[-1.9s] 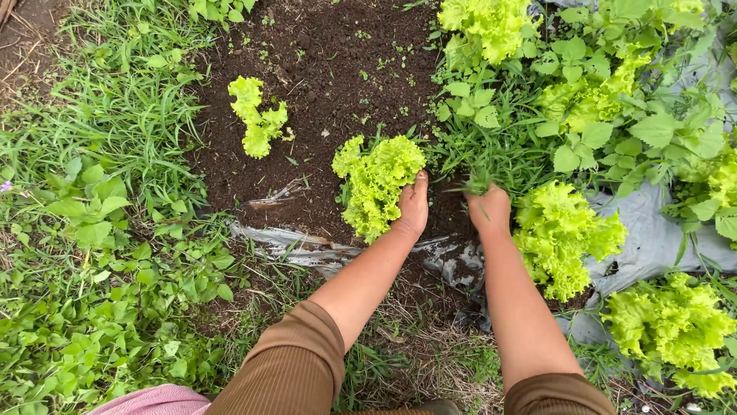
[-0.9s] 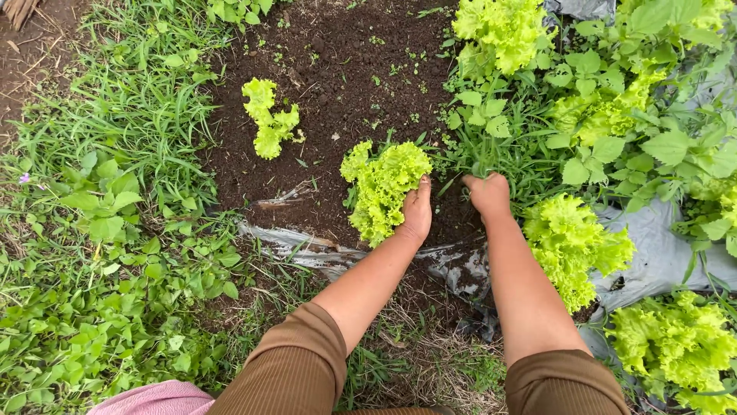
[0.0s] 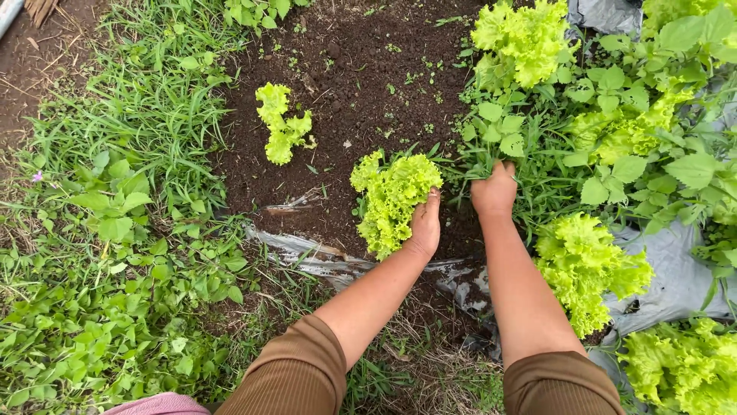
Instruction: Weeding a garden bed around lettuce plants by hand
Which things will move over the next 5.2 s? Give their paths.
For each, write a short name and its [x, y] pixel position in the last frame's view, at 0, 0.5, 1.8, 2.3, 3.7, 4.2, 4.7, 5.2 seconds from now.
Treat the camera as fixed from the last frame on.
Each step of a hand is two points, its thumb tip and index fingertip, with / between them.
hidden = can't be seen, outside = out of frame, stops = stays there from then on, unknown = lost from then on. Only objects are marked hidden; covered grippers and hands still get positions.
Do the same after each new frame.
bunch of grassy weeds: [484, 165] [496, 201] [489, 169] [480, 209] [533, 173] [471, 206] [453, 228] [466, 171]
left hand: [436, 191]/[444, 210] [439, 196]/[449, 216] [441, 199]/[451, 220] [439, 198]/[447, 227] [433, 198]/[444, 224] [439, 198]/[448, 227] [440, 196]/[446, 220] [432, 196]/[438, 216]
right hand: [476, 166]/[488, 168] [488, 201]/[501, 203] [487, 185]/[500, 182] [484, 224]/[489, 208] [506, 196]/[519, 186] [461, 214]/[495, 183] [449, 253]/[458, 209] [488, 181]/[494, 179]

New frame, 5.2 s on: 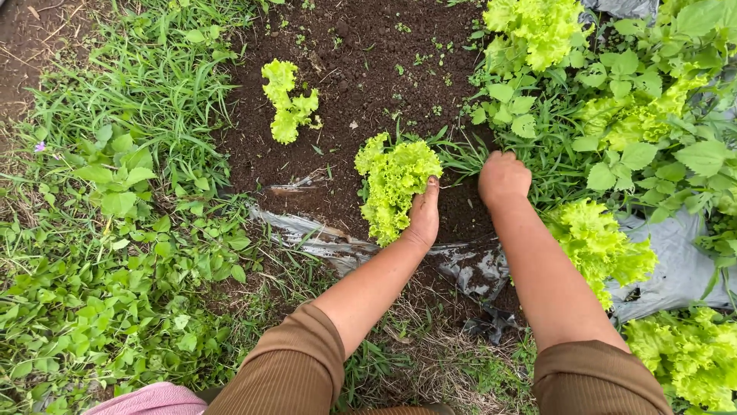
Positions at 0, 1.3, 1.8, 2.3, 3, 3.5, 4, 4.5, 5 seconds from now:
bunch of grassy weeds: [469, 158] [499, 133] [424, 206] [453, 193] [463, 190] [469, 193] [476, 192] [500, 198] [519, 210]
bunch of broad-leaved weeds: hidden hidden [393, 155] [408, 144] [404, 147] [411, 151] [400, 144] [404, 126] [428, 149]
left hand: [435, 180]/[440, 202] [389, 191]/[397, 173] [366, 177]/[373, 162] [394, 165]/[389, 166] [383, 176]/[388, 170] [386, 170]/[397, 156] [379, 146]/[385, 124] [402, 141]/[399, 125] [411, 156]/[420, 144]
right hand: [491, 167]/[496, 166] [468, 139]/[472, 151] [427, 224]/[442, 215] [448, 219]/[463, 212] [453, 217]/[460, 210] [451, 216]/[455, 206] [449, 210]/[457, 203] [472, 217]/[481, 208] [500, 225]/[517, 228]

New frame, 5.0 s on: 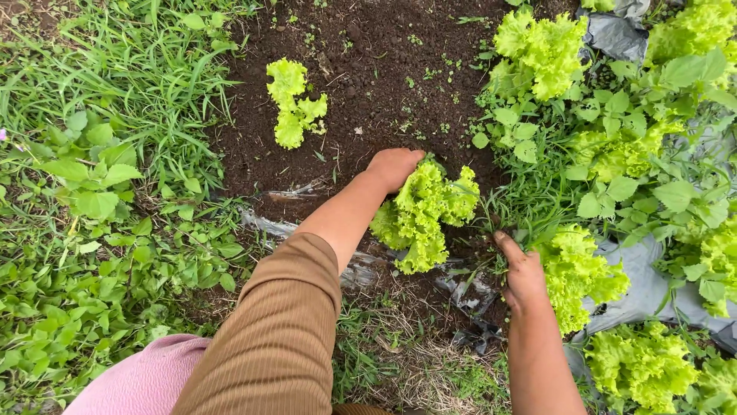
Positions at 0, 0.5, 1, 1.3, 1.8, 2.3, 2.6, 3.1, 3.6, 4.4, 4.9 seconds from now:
bunch of grassy weeds: [518, 231] [524, 248] [517, 260] [513, 258] [514, 269] [528, 266] [532, 263] [534, 264] [540, 273] [551, 293] [574, 307]
bunch of broad-leaved weeds: [428, 160] [378, 148] [369, 142] [356, 165] [420, 140] [447, 144] [438, 83] [454, 146] [471, 118] [516, 147] [495, 113]
left hand: [411, 167]/[421, 154] [371, 160]/[367, 155] [359, 163]/[357, 143] [340, 171]/[331, 143] [394, 142]/[406, 120] [408, 151]/[437, 127] [422, 99]/[425, 68] [426, 145]/[451, 131] [447, 111]/[453, 107] [484, 146]/[510, 135] [478, 138]/[486, 120]
right hand: [502, 244]/[513, 246] [517, 255]/[516, 255] [510, 265]/[511, 266] [499, 265]/[500, 265] [500, 273]/[505, 277] [514, 269]/[515, 275] [519, 259]/[531, 277] [525, 262]/[529, 274] [537, 267]/[555, 299] [544, 288]/[541, 298] [561, 300]/[555, 302]

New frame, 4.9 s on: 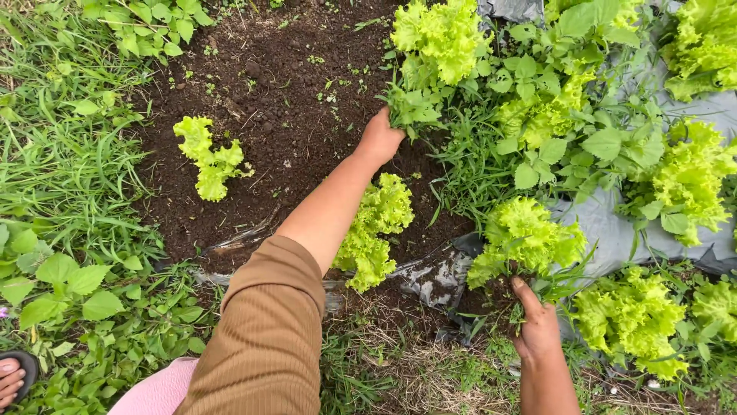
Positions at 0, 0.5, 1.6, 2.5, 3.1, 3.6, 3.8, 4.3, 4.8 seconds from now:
bunch of grassy weeds: [530, 284] [521, 285] [488, 237] [479, 187] [460, 141] [490, 168] [465, 146] [474, 131] [474, 127]
bunch of broad-leaved weeds: [412, 110] [449, 121] [424, 180] [429, 221] [427, 220] [430, 228] [433, 226] [435, 233] [439, 229]
left hand: [403, 138]/[406, 119] [421, 145]/[432, 121] [436, 201]/[424, 204] [436, 245]/[433, 234] [434, 244]/[430, 236] [427, 240]/[426, 233] [425, 234]/[425, 227] [417, 234]/[420, 227] [431, 255]/[422, 237]
right hand: [511, 282]/[516, 281] [506, 279]/[526, 293] [471, 232]/[483, 241] [461, 211]/[466, 215] [449, 160]/[461, 157] [461, 183]/[482, 194] [446, 166]/[462, 170] [448, 154]/[457, 156] [464, 152]/[464, 153]

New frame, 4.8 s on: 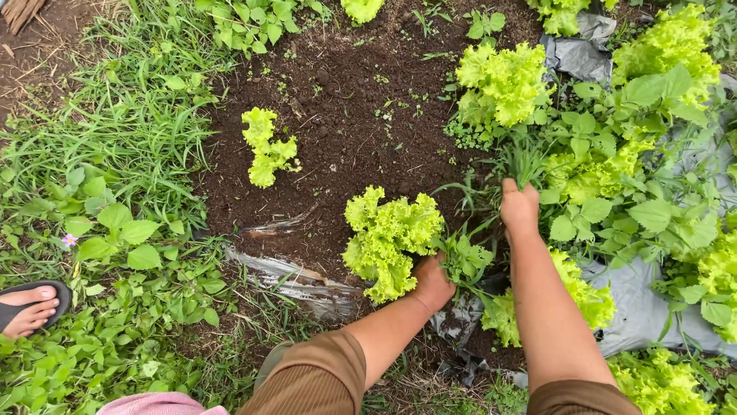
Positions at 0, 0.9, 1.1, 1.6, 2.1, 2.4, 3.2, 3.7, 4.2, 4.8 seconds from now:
bunch of grassy weeds: [522, 166] [485, 176] [473, 229] [451, 226] [478, 272] [552, 261] [499, 404] [503, 403] [524, 413] outside
bunch of broad-leaved weeds: [465, 258] [461, 241] [444, 245] hidden hidden hidden hidden hidden hidden hidden
small tuft of weeds: hidden hidden hidden hidden hidden hidden hidden hidden [512, 251] [524, 236]
left hand: [452, 282]/[446, 263] [457, 264]/[449, 260] [464, 262]/[448, 260] [455, 252]/[435, 247] [456, 260]/[462, 253] [460, 273]/[473, 261] [476, 253]/[485, 242] [487, 239]/[493, 224] [484, 253]/[494, 256] [507, 257]/[510, 255]
right hand: [507, 188]/[506, 189] [465, 199]/[489, 190] [462, 239]/[487, 225] [472, 222]/[471, 215] [452, 290]/[474, 265] [534, 284]/[544, 282] outside outside outside outside

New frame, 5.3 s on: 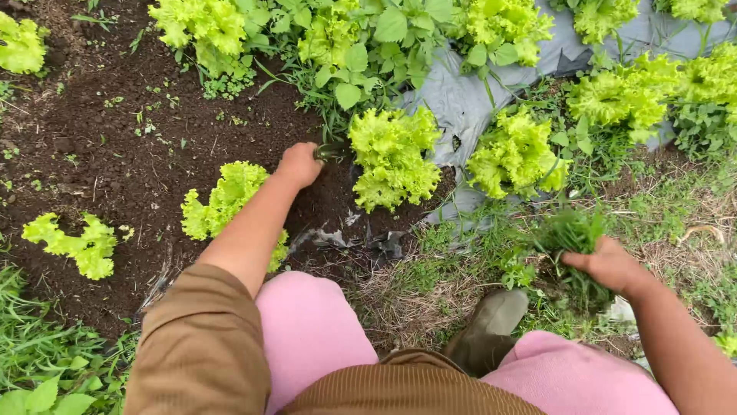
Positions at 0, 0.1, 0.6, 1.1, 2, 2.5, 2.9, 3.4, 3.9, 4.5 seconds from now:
bunch of grassy weeds: [570, 244] [548, 243] [497, 222] [497, 210] [555, 218] [539, 208] [531, 210] [524, 221] [499, 285] [499, 285]
small tuft of weeds: [328, 152] [329, 174] [452, 209] [449, 211] [447, 179] [444, 183] [466, 240] [465, 238] hidden hidden
left hand: [322, 165]/[319, 159] [328, 184]/[325, 172] [451, 221]/[446, 206] [450, 216]/[433, 207] [447, 192]/[441, 182] [456, 193]/[432, 182] [451, 252]/[456, 246] [461, 265]/[459, 254] [481, 227]/[486, 209] [486, 242]/[490, 228]
right hand: [563, 260]/[565, 253] [549, 260]/[557, 255] [525, 227]/[517, 212] [504, 216]/[510, 212] [567, 235]/[547, 237] [538, 222]/[536, 214] [544, 214]/[536, 213] [533, 240]/[528, 230] [506, 210]/[503, 194] [482, 207]/[502, 209]

